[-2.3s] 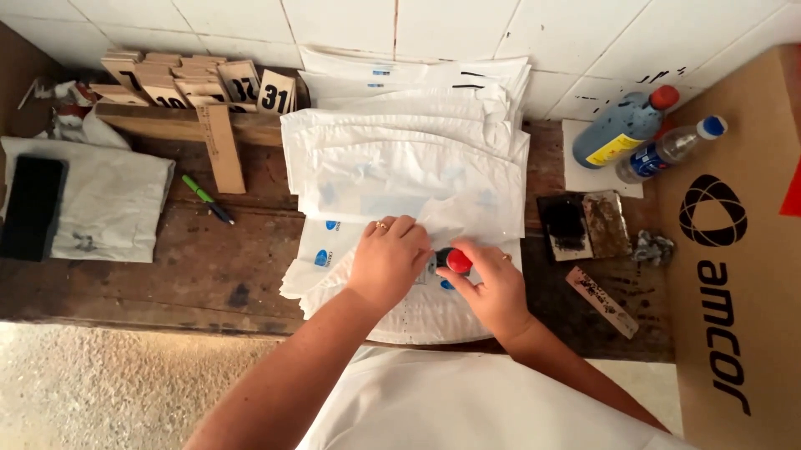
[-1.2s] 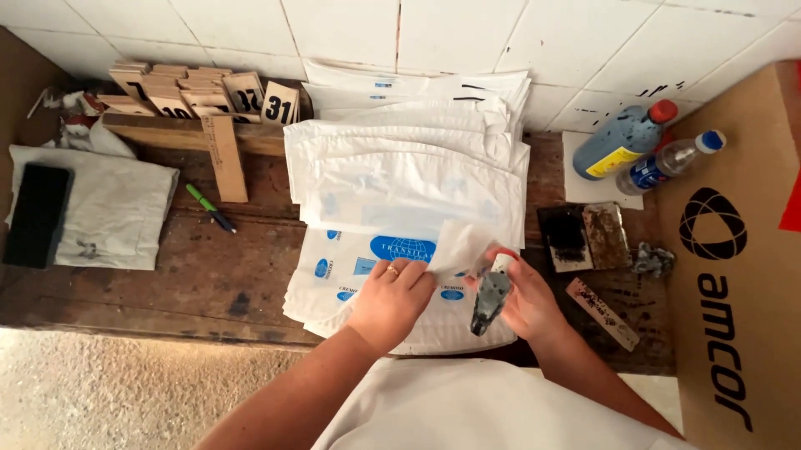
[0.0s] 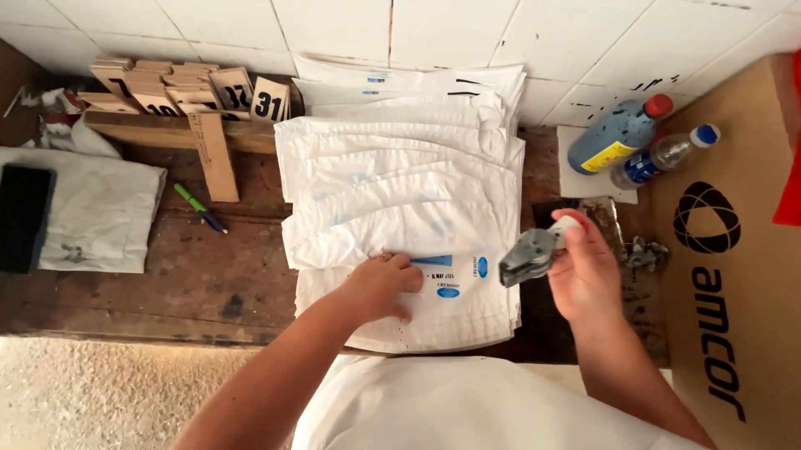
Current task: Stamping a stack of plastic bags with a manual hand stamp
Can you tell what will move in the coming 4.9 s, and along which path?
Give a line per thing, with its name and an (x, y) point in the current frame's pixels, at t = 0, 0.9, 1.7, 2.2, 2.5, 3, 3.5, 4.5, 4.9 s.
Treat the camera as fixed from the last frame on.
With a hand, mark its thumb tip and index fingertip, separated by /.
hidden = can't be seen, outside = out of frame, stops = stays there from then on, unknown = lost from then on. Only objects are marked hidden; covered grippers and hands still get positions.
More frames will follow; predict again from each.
red-knobbed hand stamp: (537, 250) (448, 285) (462, 286) (507, 259) (475, 292) (486, 260) (461, 292) (527, 291) (488, 305)
left hand: (405, 322)/(418, 282) (419, 289)/(424, 273) (401, 270)/(398, 264) (398, 305)/(398, 297) (398, 270)/(398, 268) (395, 320)/(402, 303) (394, 256)/(392, 250) (401, 315)/(403, 304) (402, 267)/(402, 266)
right hand: (572, 230)/(562, 211) (436, 294)/(448, 268) (449, 295)/(465, 267) (520, 253)/(535, 228) (468, 301)/(486, 266) (492, 262)/(508, 234) (448, 303)/(463, 276) (543, 291)/(558, 262) (480, 317)/(498, 284)

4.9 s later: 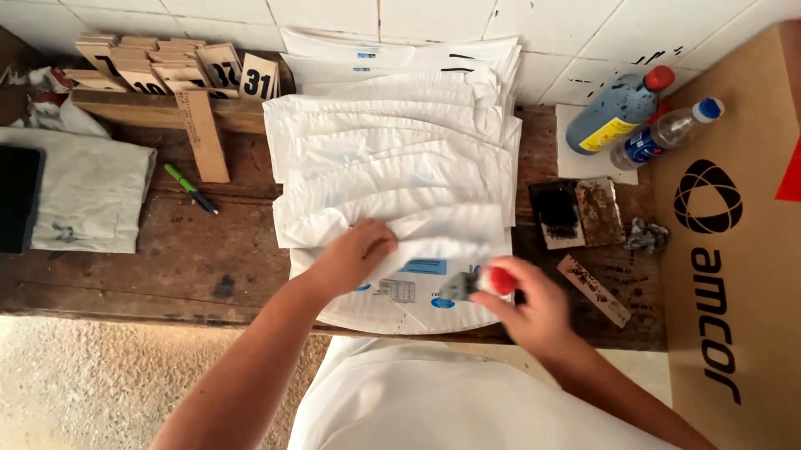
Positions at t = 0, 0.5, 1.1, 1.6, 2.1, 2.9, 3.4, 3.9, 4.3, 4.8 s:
red-knobbed hand stamp: (479, 284) (470, 249) (585, 188) (586, 196) (548, 264) (499, 239) (483, 282) (452, 255) (490, 240) (478, 274)
left hand: (393, 246)/(394, 245) (386, 289)/(399, 253) (376, 249)/(384, 253) (392, 313)/(410, 284) (400, 239)/(399, 245) (393, 301)/(397, 281) (394, 253)/(392, 248) (393, 253)/(390, 243) (399, 301)/(410, 277) (402, 252)/(403, 247)
right hand: (471, 296)/(490, 262) (465, 256)/(481, 228) (587, 189)/(601, 165) (594, 197)/(613, 173) (562, 262)/(583, 227) (512, 241)/(530, 210) (481, 289)/(496, 254) (441, 262)/(452, 237) (503, 237)/(518, 210) (475, 283)/(492, 249)

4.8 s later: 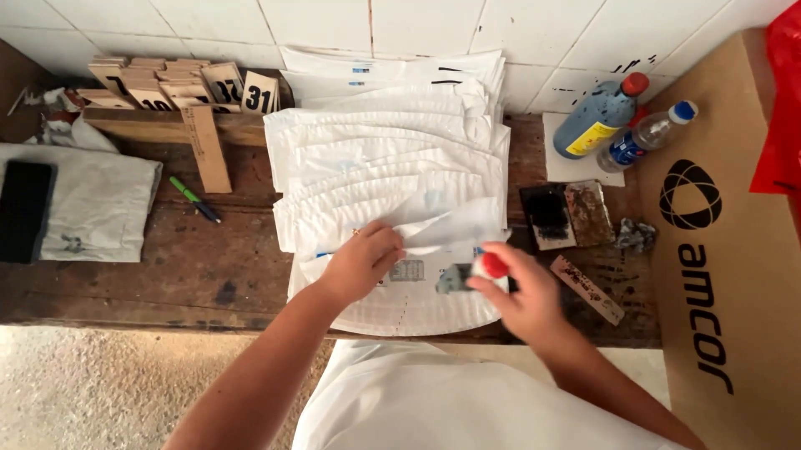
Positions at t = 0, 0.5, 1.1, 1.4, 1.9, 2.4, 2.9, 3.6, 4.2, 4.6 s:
red-knobbed hand stamp: (472, 273) (499, 225) (560, 190) (573, 189) (442, 253) (478, 229) (505, 238) (449, 242) (457, 261) (465, 236)
left hand: (399, 256)/(400, 251) (397, 298)/(404, 280) (398, 273)/(399, 265) (397, 264)/(397, 257) (399, 236)/(395, 230) (396, 302)/(399, 278) (402, 288)/(402, 276) (411, 294)/(415, 276) (392, 233)/(389, 233) (391, 301)/(397, 278)
right hand: (470, 282)/(484, 247) (505, 228)/(522, 199) (557, 189)/(577, 164) (588, 186)/(609, 160) (434, 260)/(444, 233) (491, 220)/(504, 199) (529, 229)/(539, 203) (441, 244)/(453, 213) (446, 272)/(458, 240) (464, 235)/(479, 205)

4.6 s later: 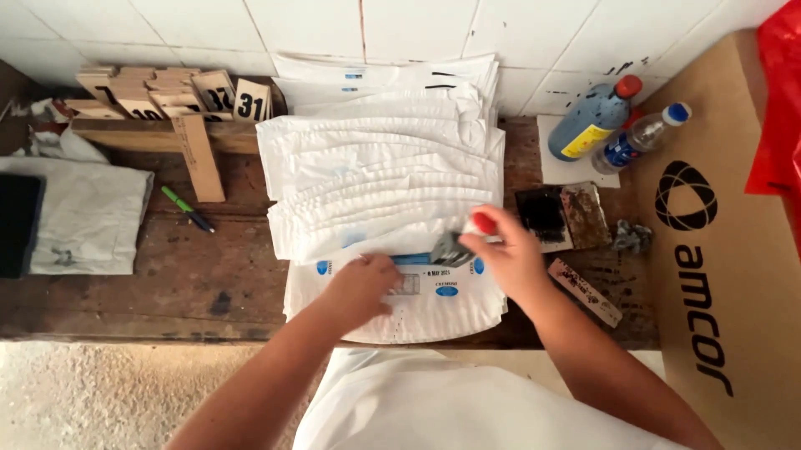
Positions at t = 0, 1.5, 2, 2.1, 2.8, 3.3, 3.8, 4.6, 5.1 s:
red-knobbed hand stamp: (462, 241) (534, 201) (558, 195) (561, 190) (448, 266) (486, 245) (477, 293) (498, 259) (453, 290)
left hand: (388, 307)/(394, 283) (398, 290)/(397, 286) (395, 263)/(393, 260) (393, 253)/(392, 250) (383, 275)/(399, 239) (378, 308)/(383, 294) (377, 270)/(383, 269) (391, 309)/(395, 303) (384, 260)/(388, 259)
right hand: (461, 240)/(475, 209) (554, 192)/(568, 171) (553, 196)/(571, 171) (554, 194)/(571, 168) (435, 282)/(445, 249) (493, 247)/(507, 215) (482, 301)/(492, 263) (512, 257)/(523, 225) (448, 303)/(456, 272)

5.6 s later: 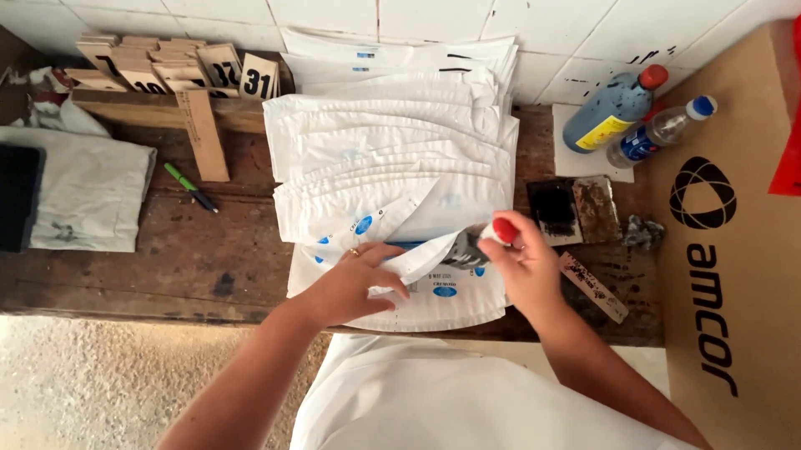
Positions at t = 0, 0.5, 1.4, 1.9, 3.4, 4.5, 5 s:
red-knobbed hand stamp: (481, 244) (511, 261) (531, 213) (579, 187) (446, 257) (504, 232) (576, 194)
left hand: (392, 308)/(407, 298) (403, 277)/(402, 271) (394, 292)/(409, 273) (400, 306)/(407, 281) (403, 253)/(400, 247) (405, 285)/(401, 279) (401, 237)/(395, 233)
right hand: (483, 244)/(496, 216) (523, 259)/(537, 226) (542, 213)/(565, 182) (579, 187)/(599, 160) (437, 265)/(448, 236) (526, 216)/(533, 192) (586, 196)/(617, 171)

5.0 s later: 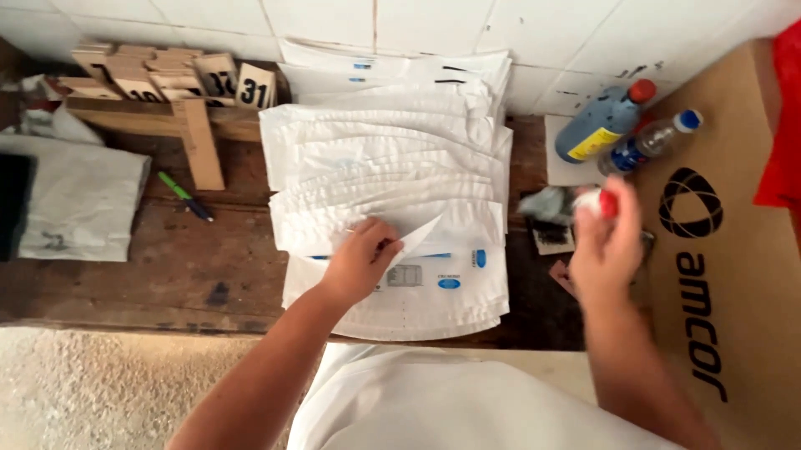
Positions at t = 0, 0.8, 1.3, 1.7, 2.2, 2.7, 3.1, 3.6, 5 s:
red-knobbed hand stamp: (571, 204) (576, 188) (449, 258) (445, 254) (513, 246) (583, 195) (568, 189) (473, 260) (457, 248)
left hand: (399, 246)/(392, 242) (397, 252)/(393, 247) (402, 236)/(397, 235) (397, 297)/(409, 275) (399, 283)/(395, 277) (397, 264)/(391, 263) (391, 291)/(395, 273) (397, 235)/(391, 235) (388, 310)/(401, 287)
right hand: (581, 206)/(611, 181) (582, 188)/(601, 167) (441, 268)/(451, 239) (439, 262)/(448, 234) (534, 247)/(550, 214) (589, 197)/(607, 171) (567, 192)/(585, 165) (470, 266)/(487, 231) (458, 254)/(472, 225)

